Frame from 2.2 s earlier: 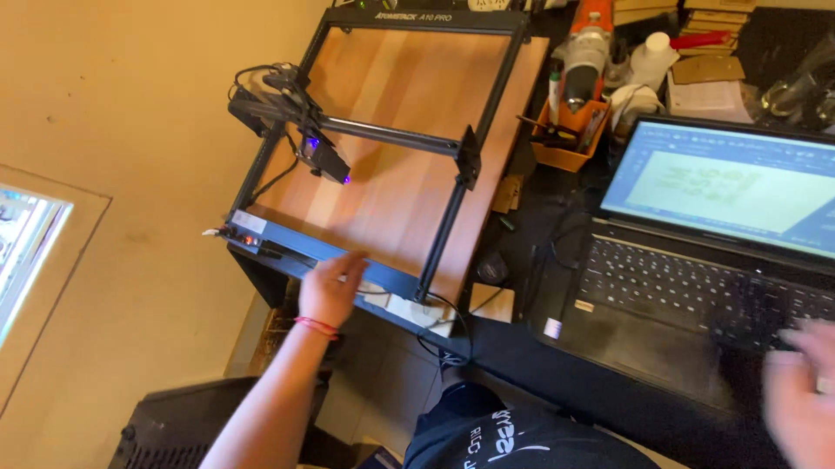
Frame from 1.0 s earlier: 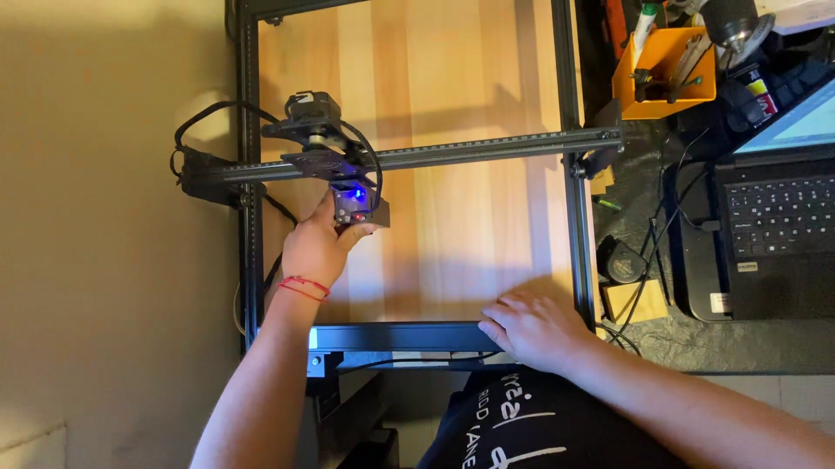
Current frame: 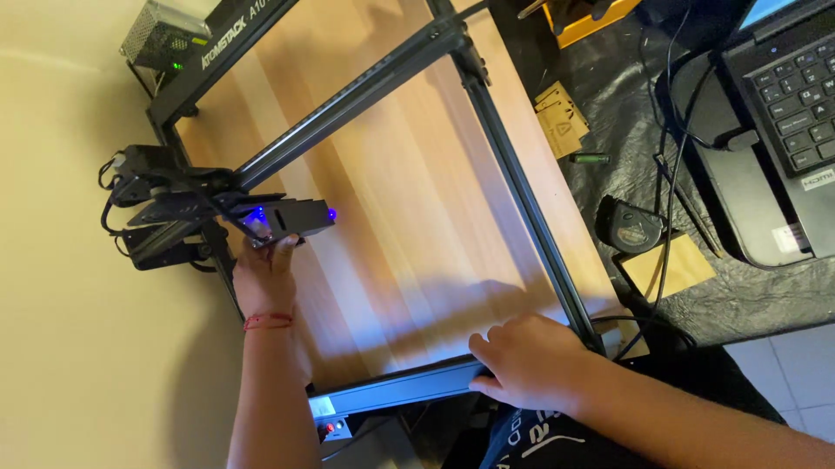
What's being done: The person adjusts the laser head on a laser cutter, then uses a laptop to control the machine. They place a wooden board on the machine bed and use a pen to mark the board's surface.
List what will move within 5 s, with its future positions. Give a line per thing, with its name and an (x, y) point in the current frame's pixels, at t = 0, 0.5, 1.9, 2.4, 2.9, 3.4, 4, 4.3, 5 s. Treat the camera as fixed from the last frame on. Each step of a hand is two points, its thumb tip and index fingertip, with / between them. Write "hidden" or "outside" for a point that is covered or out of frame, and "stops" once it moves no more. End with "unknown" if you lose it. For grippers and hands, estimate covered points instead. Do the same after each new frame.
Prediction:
black laser head with blue light: (284, 219) (287, 215) (304, 202) (309, 201) stops
left hand: (289, 236)/(275, 241) (290, 232)/(272, 236) (300, 222)/(283, 228) (303, 216)/(270, 229) (301, 212)/(275, 226) (302, 211)/(271, 221) (304, 212)/(268, 218) (300, 213)/(272, 221) (298, 218)/(275, 220)
right hand: (476, 386)/(491, 354) (474, 387)/(490, 355) (471, 390)/(486, 358) (472, 390)/(477, 351) (471, 391)/(478, 353) (472, 390)/(483, 360) (473, 390)/(479, 353) (471, 391)/(484, 358) (469, 394)/(471, 351)

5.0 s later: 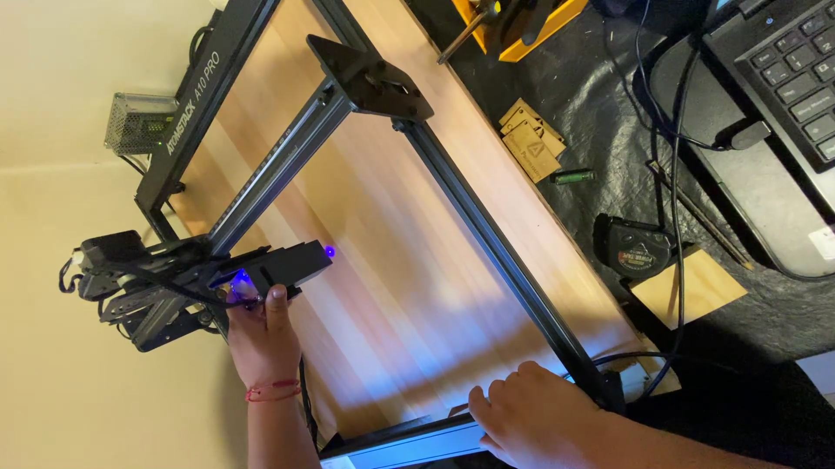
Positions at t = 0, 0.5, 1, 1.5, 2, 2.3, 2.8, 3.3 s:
left hand: (276, 288)/(258, 291) (275, 285)/(255, 293) (277, 285)/(249, 284) (484, 456)/(452, 384) (658, 406)/(562, 318) (658, 366)/(559, 306) (686, 353)/(582, 286) (684, 365)/(583, 289)
right hand: (485, 446)/(482, 396) (484, 444)/(478, 394) (485, 444)/(483, 397) (476, 444)/(463, 415) outside outside outside outside

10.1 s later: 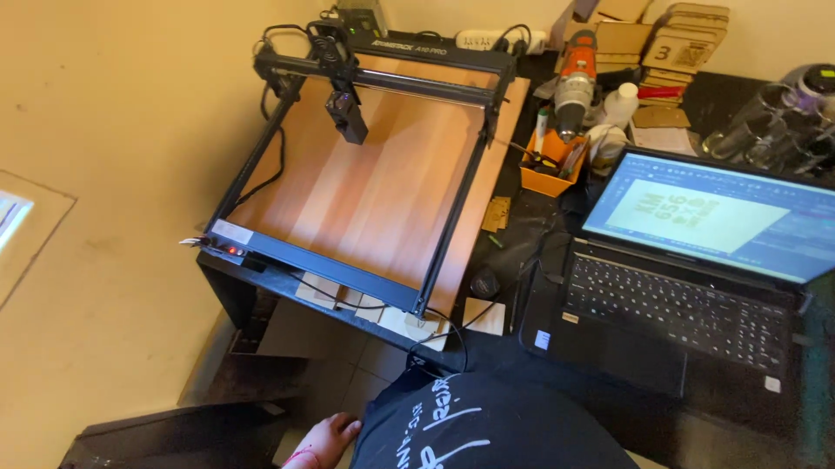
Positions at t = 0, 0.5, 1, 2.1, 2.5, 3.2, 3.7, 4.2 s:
left hand: (361, 423)/(357, 422) (362, 428)/(359, 427) (362, 432)/(358, 433) (249, 257)/(256, 249) (241, 191)/(243, 170) (261, 184)/(258, 170) (260, 184)/(259, 173) (253, 181)/(253, 177)

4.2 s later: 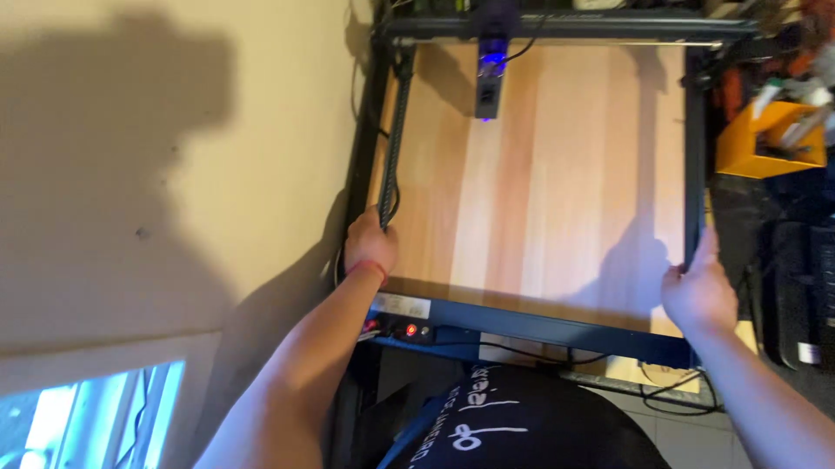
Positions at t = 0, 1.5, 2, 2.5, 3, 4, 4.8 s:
black laser engraver frame: (541, 182) (528, 183) (525, 185) (524, 186) stops

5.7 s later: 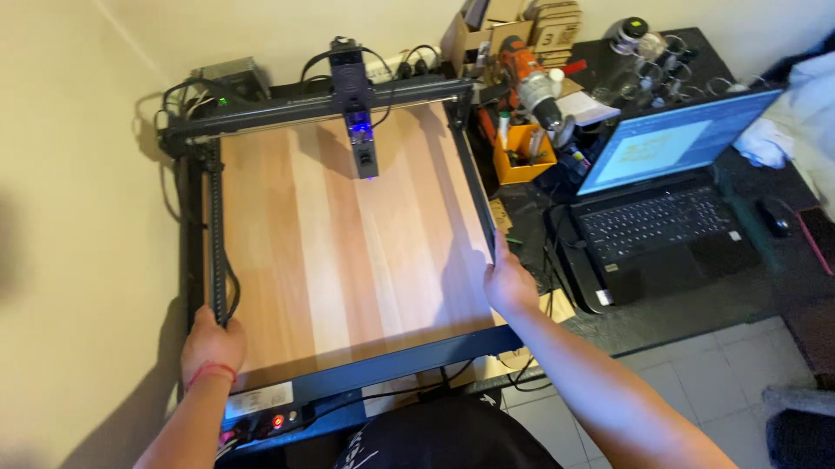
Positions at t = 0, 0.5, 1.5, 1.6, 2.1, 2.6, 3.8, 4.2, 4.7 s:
dark pencil: hidden hidden hidden hidden (583, 275) (585, 288) (445, 198) (439, 185) (439, 182)
right hand: (490, 267)/(499, 231) (492, 256)/(501, 232) (562, 292)/(566, 294) (561, 291)/(567, 295) (581, 300)/(583, 303) (555, 294)/(556, 287) (443, 198)/(442, 192) (441, 185)/(437, 180) (434, 176)/(433, 174)

